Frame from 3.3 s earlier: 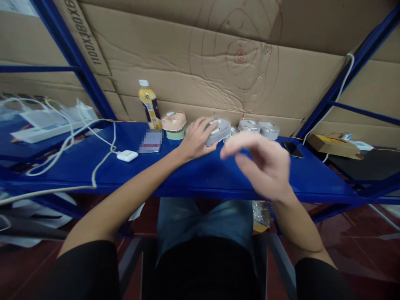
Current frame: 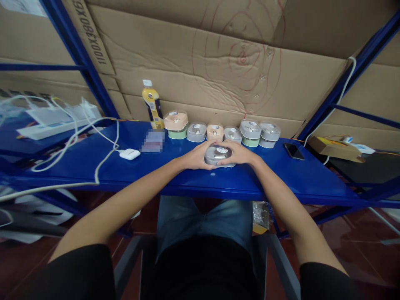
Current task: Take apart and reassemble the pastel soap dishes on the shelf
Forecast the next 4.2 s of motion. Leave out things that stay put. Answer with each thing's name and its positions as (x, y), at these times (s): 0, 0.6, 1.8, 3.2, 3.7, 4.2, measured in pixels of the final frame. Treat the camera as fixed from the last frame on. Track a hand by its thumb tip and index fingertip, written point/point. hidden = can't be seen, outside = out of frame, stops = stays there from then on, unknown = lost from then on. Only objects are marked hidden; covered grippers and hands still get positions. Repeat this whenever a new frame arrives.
gray soap dish body: (219, 157) (232, 126) (235, 128) stops
clear soap dish lid: (219, 152) (232, 122) (235, 123) (235, 123) (235, 123) hidden
peach soap dish body: (176, 122) (176, 122) (184, 115) (222, 155) (209, 145) (220, 155)
clear soap dish lid: hidden (176, 117) (183, 110) (242, 143) (243, 152) (233, 145)
left hand: (216, 168)/(221, 143) (238, 132)/(225, 118) (191, 122)/(175, 109) (217, 161)/(220, 157) (204, 151)/(202, 150) (219, 164)/(219, 151)
right hand: (217, 166)/(210, 145) (268, 116)/(254, 121) (253, 121)/(249, 131) (234, 150)/(236, 141) (241, 162)/(239, 147) (229, 157)/(225, 138)

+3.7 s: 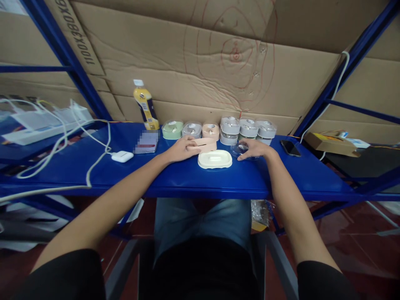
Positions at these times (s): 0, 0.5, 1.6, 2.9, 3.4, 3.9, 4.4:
peach soap dish body: (204, 145) (215, 155) (216, 155) (207, 120) (214, 124) stops
clear soap dish lid: (239, 151) (229, 144) (216, 150) (207, 116) (213, 119) stops
cream soap dish base: (215, 159) (215, 159) (219, 167) hidden hidden hidden hidden
green soap dish body: (173, 130) (173, 130) (173, 130) (173, 130) (173, 130) (176, 129) (177, 112)
clear soap dish lid: hidden hidden hidden hidden (172, 126) (175, 125) (176, 108)
left hand: (200, 151)/(197, 150) (215, 164)/(215, 151) (215, 170)/(215, 132) (212, 127)/(199, 115) (220, 126)/(209, 118) (185, 127)/(170, 120) (182, 121)/(169, 107)
right hand: (237, 161)/(235, 146) (225, 156)/(220, 137) (212, 164)/(207, 146) (254, 117)/(243, 126) (249, 119)/(240, 129) (247, 120)/(238, 131) (239, 123)/(236, 129)

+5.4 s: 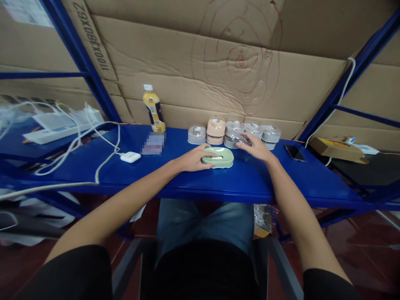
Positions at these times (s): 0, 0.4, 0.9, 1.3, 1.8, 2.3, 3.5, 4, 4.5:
gray soap dish body: (234, 130) (234, 130) (234, 130) (234, 130) (234, 130) (234, 130) (234, 130) (225, 129) (216, 127)
peach soap dish body: (216, 128) (216, 128) (216, 128) (216, 128) (216, 128) (216, 128) (216, 128) (207, 127) (198, 126)
green soap dish body: (218, 157) (209, 145) (211, 148) (220, 157) (219, 156) (219, 156) (199, 127) (188, 125) (180, 125)
clear soap dish lid: (244, 140) (246, 146) (245, 142) (221, 151) (220, 151) (219, 150) (200, 121) (188, 120) (180, 119)
gray soap dish body: (271, 134) (271, 134) (271, 134) (271, 134) (271, 134) (271, 134) hidden (260, 133) (253, 131)
gray soap dish body: (269, 145) (269, 145) (269, 145) (269, 145) (269, 145) (269, 145) hidden (258, 144) (250, 143)
gray soap dish body: (252, 131) (252, 131) (252, 131) (252, 131) (252, 131) (252, 131) (252, 131) (243, 131) (235, 131)
green soap dish body: (249, 144) (249, 144) (249, 144) (249, 144) (249, 144) (249, 144) (249, 144) (242, 143) (233, 142)
gray soap dish with lid: (197, 135) (197, 135) (197, 135) (197, 135) (197, 135) (197, 135) (201, 140) (189, 138) (181, 137)
peach soap dish with lid: (215, 140) (215, 140) (215, 140) (215, 140) (215, 140) (215, 140) (215, 140) (206, 139) (197, 138)
gray soap dish with lid: (231, 142) (231, 142) (231, 142) (231, 142) (231, 142) (231, 142) (231, 142) (223, 142) (215, 141)
left hand: (214, 166)/(219, 157) (205, 151)/(204, 150) (210, 156)/(208, 148) (221, 168)/(220, 140) (222, 167)/(218, 138) (221, 164)/(219, 141) (201, 124)/(192, 121) (185, 122)/(180, 124) (177, 119)/(172, 123)
right hand: (234, 145)/(235, 136) (238, 154)/(238, 142) (237, 151)/(238, 138) (220, 165)/(214, 144) stops

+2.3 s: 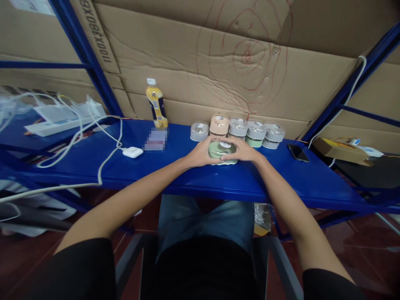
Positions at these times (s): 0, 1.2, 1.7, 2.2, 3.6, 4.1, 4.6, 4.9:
gray soap dish body: (238, 128) (238, 128) (228, 126) (219, 124) stops
peach soap dish body: (219, 125) (219, 125) (210, 124) (201, 122) stops
green soap dish body: (222, 153) (202, 124) (190, 122) (182, 121) stops
clear soap dish lid: (223, 148) (202, 118) (191, 117) (182, 115) (182, 115) hidden hidden hidden
gray soap dish body: (274, 133) hidden (264, 131) (257, 130) (223, 155) (226, 155) (202, 143) (202, 144)
clear soap dish lid: hidden hidden hidden (258, 126) (224, 151) (253, 143) (248, 153) (248, 153)
cream soap dish base: hidden hidden hidden hidden (232, 170) (228, 161) stops
gray soap dish body: (271, 144) hidden (261, 142) (252, 142) (254, 137) stops
gray soap dish body: (256, 131) (256, 131) (248, 129) (239, 128) stops
green soap dish body: (254, 142) (254, 142) (246, 141) (237, 140) stops
gray soap dish with lid: (199, 132) (204, 137) (191, 135) (183, 134) stops
peach soap dish with lid: (218, 137) (218, 137) (209, 136) (200, 135) stops
gray soap dish with lid: (235, 141) (235, 141) (226, 140) (218, 138) stops
left hand: (223, 162)/(222, 139) (204, 120)/(195, 118) (188, 118)/(182, 120) (180, 115)/(174, 119) (223, 169)/(225, 139) (222, 163)/(225, 158) (201, 148)/(196, 148) (200, 153)/(195, 148)

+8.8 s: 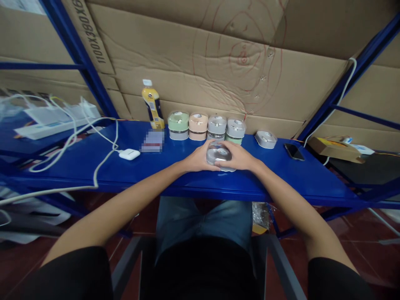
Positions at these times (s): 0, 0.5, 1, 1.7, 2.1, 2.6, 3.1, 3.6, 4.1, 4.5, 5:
gray soap dish body: (220, 157) (221, 155) (203, 145) (222, 157) (221, 158) (247, 158) (252, 139) stops
clear soap dish lid: (219, 152) (246, 150) (244, 153) (223, 153) (220, 154) (248, 155) (251, 134) hidden hidden hidden hidden
cream soap dish base: (226, 169) (221, 164) (221, 164) (226, 169) (227, 169) (246, 168) hidden hidden hidden hidden hidden
gray soap dish body: (236, 129) (236, 129) (236, 129) (236, 129) (236, 129) (236, 129) (236, 129) (234, 128) (240, 122) (218, 157) (218, 157)
clear soap dish lid: hidden hidden hidden hidden hidden hidden (235, 124) (234, 124) (241, 119) (219, 152) (238, 141)
left hand: (221, 171)/(219, 140) (218, 162)/(217, 157) (203, 152)/(197, 150) (222, 169)/(218, 142) (220, 171)/(217, 143) (218, 165)/(217, 148) (218, 164)/(216, 150) (218, 164)/(217, 152) (217, 156)/(213, 140) (215, 168)/(215, 144) (216, 168)/(218, 151)
right hand: (215, 164)/(214, 145) (239, 155)/(243, 145) (239, 163)/(241, 149) (220, 165)/(216, 145) (217, 167)/(212, 147) (246, 165)/(251, 152) (257, 142)/(261, 140) (228, 130)/(241, 125) (244, 127)/(246, 121) (226, 169)/(219, 148) (227, 148)/(228, 137)

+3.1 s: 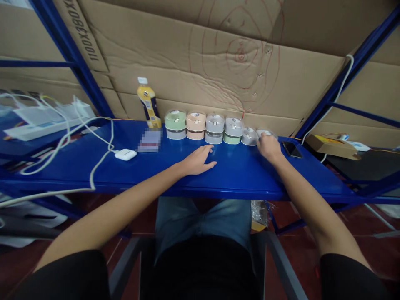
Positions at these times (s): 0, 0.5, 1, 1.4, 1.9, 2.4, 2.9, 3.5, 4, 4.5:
gray soap dish body: (234, 127) (233, 126) (239, 121) (217, 155) (217, 156) (202, 143) (204, 144) (219, 155) (219, 158) (244, 128)
clear soap dish lid: (234, 122) (232, 122) (239, 117) (217, 151) (237, 140) (242, 145) (243, 143) (220, 150) (219, 153) (246, 125)
left hand: (217, 163)/(215, 149) (217, 163)/(216, 150) (215, 155)/(212, 139) (214, 167)/(213, 143) (215, 167)/(217, 149) (200, 149)/(198, 149) (204, 154)/(200, 147) (219, 168)/(214, 137) (217, 170)/(216, 139) (213, 158)/(210, 135)
right hand: (256, 140)/(260, 139) (226, 129)/(240, 123) (242, 125)/(245, 120) (225, 168)/(217, 146) (226, 146)/(227, 136) (236, 153)/(236, 140) (234, 152)/(234, 137) (216, 163)/(210, 144) (215, 166)/(210, 146) (240, 138)/(247, 120)

